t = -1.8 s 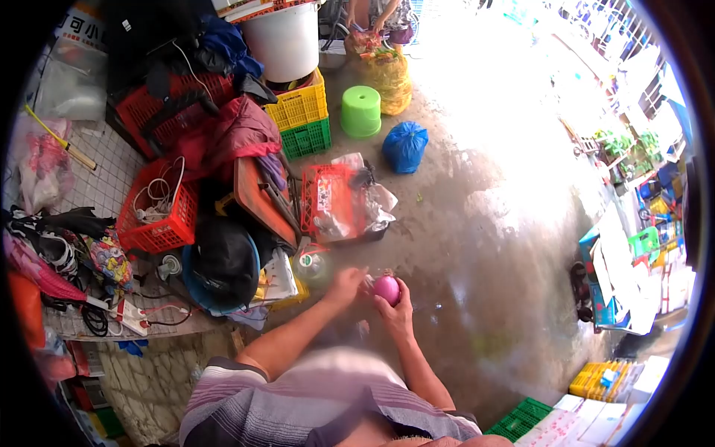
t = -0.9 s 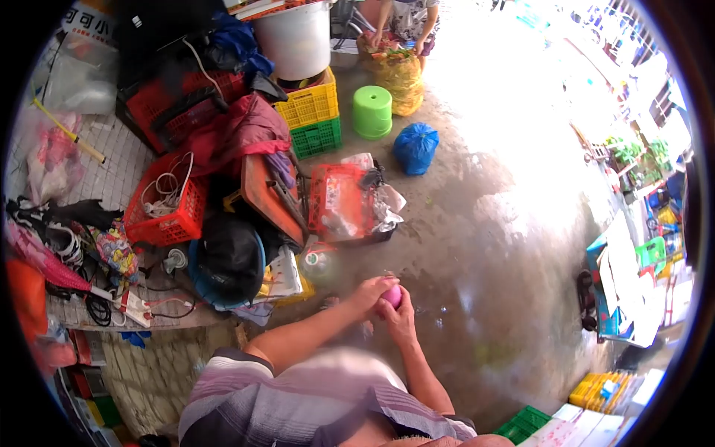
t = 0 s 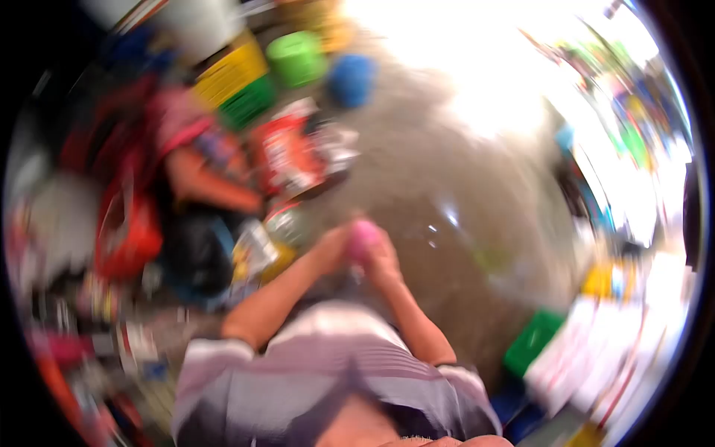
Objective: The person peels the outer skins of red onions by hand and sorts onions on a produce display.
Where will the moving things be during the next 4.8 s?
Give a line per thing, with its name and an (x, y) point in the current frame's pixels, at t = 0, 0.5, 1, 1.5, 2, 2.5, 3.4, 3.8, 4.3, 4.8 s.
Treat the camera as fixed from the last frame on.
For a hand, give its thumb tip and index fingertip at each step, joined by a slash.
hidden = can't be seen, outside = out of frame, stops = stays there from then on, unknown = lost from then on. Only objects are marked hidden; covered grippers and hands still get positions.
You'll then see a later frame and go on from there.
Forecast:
peeled purple onion: (361, 240) (322, 243) (260, 268) (241, 319) (236, 354) (228, 382) (291, 252) (320, 222) (284, 231) (283, 235)
left hand: (351, 225)/(365, 229) (305, 223)/(326, 224) (242, 249)/(260, 245) (209, 311)/(237, 311) (213, 361)/(221, 351) (217, 382)/(217, 376) (287, 249)/(294, 245) (324, 216)/(321, 213) (272, 217)/(281, 218) (272, 225)/(280, 228)
right hand: (368, 239)/(365, 227) (320, 242)/(323, 226) (255, 240)/(255, 247) (223, 304)/(229, 303) (211, 334)/(218, 337) (228, 359)/(225, 348) (296, 250)/(293, 245) (329, 207)/(325, 216) (347, 195)/(351, 202) (314, 188)/(318, 181)

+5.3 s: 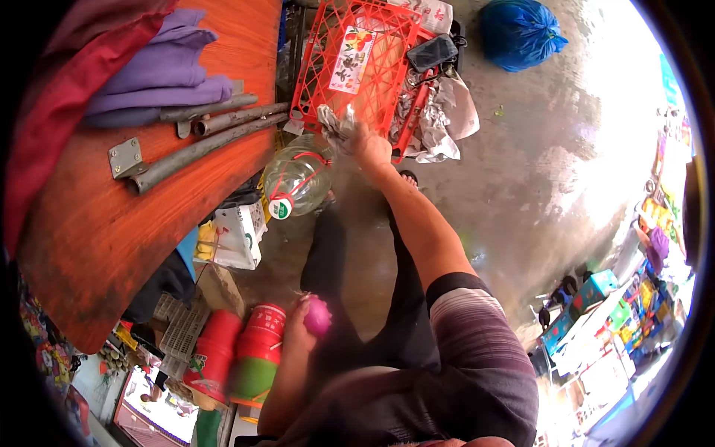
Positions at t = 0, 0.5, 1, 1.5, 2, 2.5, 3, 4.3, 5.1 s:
peeled purple onion: (316, 317) (326, 301) (333, 286) (344, 286) (418, 288) (584, 254) (521, 393) (370, 414) (206, 399)
crumpled newspaper wad: (337, 126) (449, 128) (430, 114) hidden hidden hidden hidden hidden hidden
left hand: (304, 302)/(312, 297) (316, 283)/(324, 279) (324, 272)/(331, 270) (334, 266)/(341, 264) (412, 271)/(418, 249) (501, 289)/(499, 229) (547, 412)/(544, 341) (323, 412)/(366, 398) (195, 397)/(195, 393)
right hand: (354, 138)/(360, 127) (436, 146)/(452, 141) (423, 129)/(431, 125) (421, 144)/(426, 138) (467, 312)/(474, 262) (603, 239)/(591, 225) unknown

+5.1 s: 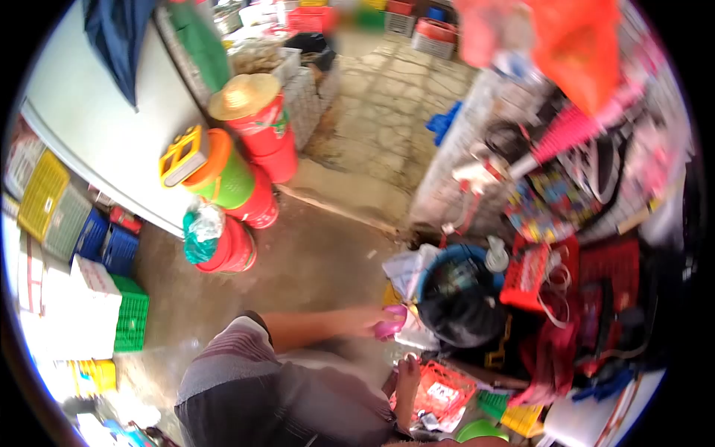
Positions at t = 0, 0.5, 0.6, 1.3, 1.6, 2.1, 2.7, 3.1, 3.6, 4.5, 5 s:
peeled purple onion: (389, 322) (337, 207) (335, 186) (338, 88) (357, 64) (361, 31) (393, 23) (405, 19) (409, 12) outside outside
yellow utility knife: hidden hidden hidden hidden (512, 61) (512, 61) (526, 71) (529, 62) (460, 37) outside outside
left hand: (398, 314)/(402, 320) (337, 198)/(343, 198) (336, 178)/(338, 178) (334, 77)/(342, 83) (355, 55)/(360, 61) (362, 23)/(366, 31) (394, 16)/(397, 22) (406, 14)/(409, 18) (409, 7)/(411, 11) outside outside
right hand: (403, 360)/(410, 353) (332, 218)/(348, 197) (332, 196)/(345, 177) (378, 94)/(378, 100) (416, 69)/(417, 74) (484, 33)/(489, 38) (515, 64)/(521, 71) (519, 57)/(523, 60) (458, 34)/(456, 36) outside outside

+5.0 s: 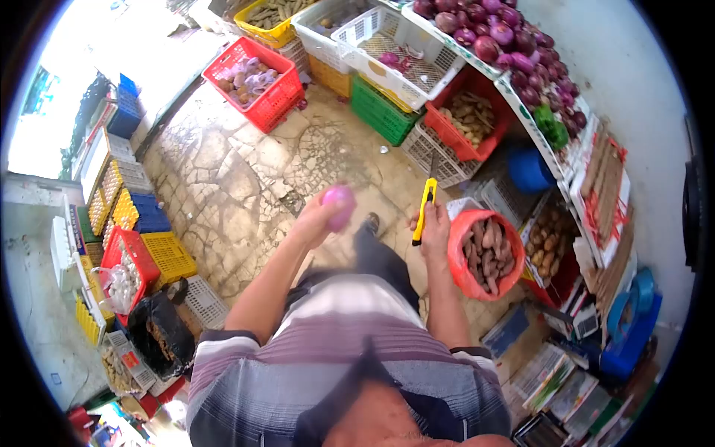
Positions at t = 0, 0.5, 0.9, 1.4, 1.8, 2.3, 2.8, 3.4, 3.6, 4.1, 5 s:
peeled purple onion: (338, 207) (380, 93) (390, 50) (391, 24) outside outside stops
yellow utility knife: (425, 209) (413, 87) (412, 47) (430, 67) (441, 76) (446, 91) (470, 88) (475, 96) (469, 101) (472, 109) (477, 111)
left hand: (344, 200)/(346, 189) (395, 79)/(389, 83) (400, 33)/(395, 38) (397, 7)/(389, 6) outside outside outside outside outside outside outside
right hand: (428, 203)/(425, 202) (414, 91)/(414, 84) (415, 50)/(413, 43) (428, 68)/(428, 71) (437, 78)/(438, 80) (439, 88)/(441, 92) (462, 83)/(462, 86) (467, 93)/(467, 95) (463, 97)/(461, 103) (465, 105)/(463, 109) (471, 107)/(468, 112)

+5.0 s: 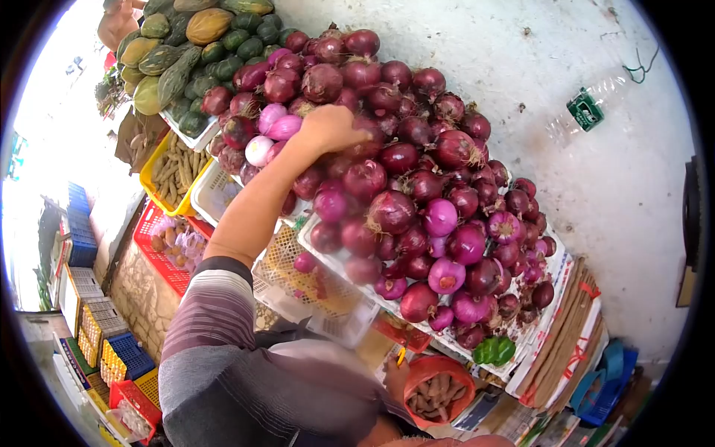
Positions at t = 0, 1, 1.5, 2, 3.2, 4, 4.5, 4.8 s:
yellow utility knife: (401, 355) (424, 375) (518, 336) (505, 333) stops
dark red onion with loose skin: hidden (368, 83) (353, 256) (327, 286) (295, 290) (293, 295) (294, 298) (297, 300)
left hand: (364, 134)/(343, 125) (349, 90)/(354, 81) (341, 266)/(350, 229) (322, 295)/(327, 261) (284, 288)/(292, 284) (279, 292)/(291, 284) (286, 290)/(297, 282) (290, 287)/(301, 281)
right hand: (393, 356)/(390, 360) (414, 373)/(415, 374) (513, 337)/(516, 342) (399, 337)/(404, 317) (287, 297)/(303, 273) (287, 309)/(305, 280) (280, 312)/(302, 282) (287, 314)/(309, 285)

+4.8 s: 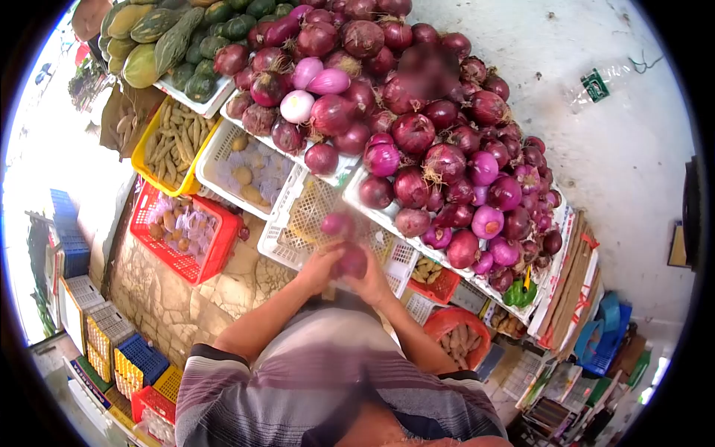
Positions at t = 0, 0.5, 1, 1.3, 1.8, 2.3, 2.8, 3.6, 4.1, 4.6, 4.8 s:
dark red onion with loose skin: (350, 261) (355, 258) (353, 258) (351, 259) (347, 268) (347, 266) (347, 255) (348, 254) (342, 255) (339, 254) (341, 248)
left hand: (340, 250)/(347, 241) (348, 246)/(347, 238) (349, 259)/(350, 242) (338, 249)/(343, 245) (347, 246)/(340, 254) (345, 239)/(344, 253) (335, 239)/(340, 241) (340, 247)/(346, 236) (336, 255)/(341, 243) (334, 244)/(341, 237) (331, 241)/(336, 234)
right hand: (343, 278)/(362, 244) (352, 263)/(358, 241) (369, 249)/(361, 241) (370, 252)/(364, 248) (352, 257)/(351, 253) (357, 247)/(357, 248) (353, 252)/(354, 241) (348, 256)/(356, 238) (339, 263)/(352, 236) (337, 264)/(347, 234) (340, 254)/(352, 231)

